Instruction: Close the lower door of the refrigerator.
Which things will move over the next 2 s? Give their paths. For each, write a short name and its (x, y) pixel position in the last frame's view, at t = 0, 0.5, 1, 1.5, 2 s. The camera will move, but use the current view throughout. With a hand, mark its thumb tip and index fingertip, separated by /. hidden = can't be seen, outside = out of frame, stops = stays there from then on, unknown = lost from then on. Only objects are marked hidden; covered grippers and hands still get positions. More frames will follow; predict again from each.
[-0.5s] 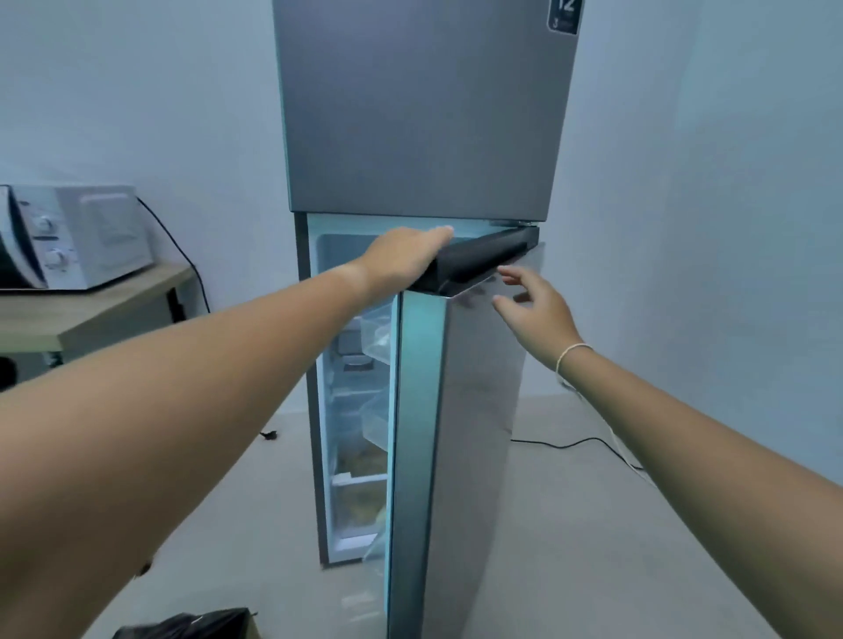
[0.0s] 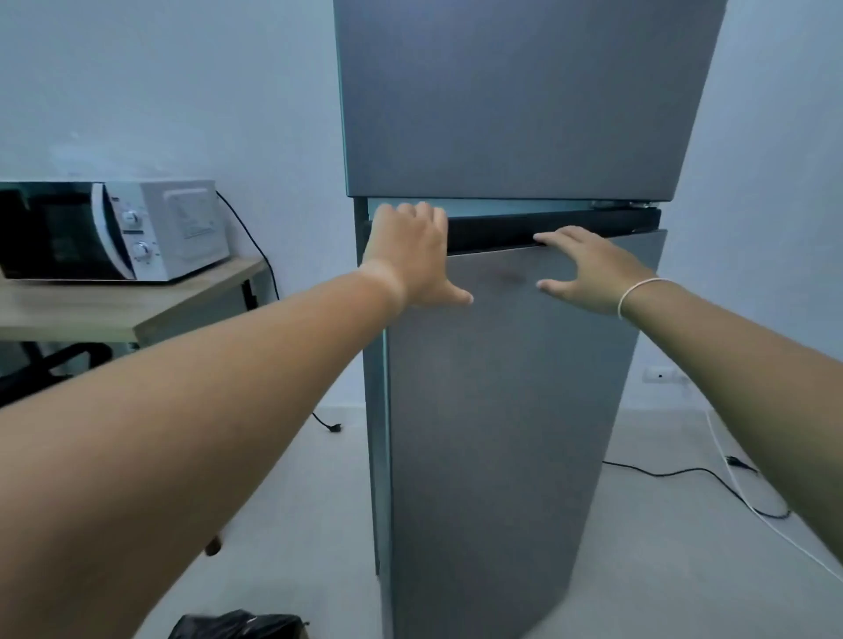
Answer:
gray lower refrigerator door: (507, 435) (498, 385) (498, 363) stops
left hand: (470, 293)/(423, 227) (429, 270)/(410, 200) (419, 260)/(406, 211) (418, 258)/(401, 218) (417, 259)/(404, 211)
right hand: (536, 278)/(534, 231) (495, 266)/(522, 234) (483, 261)/(514, 233) stops

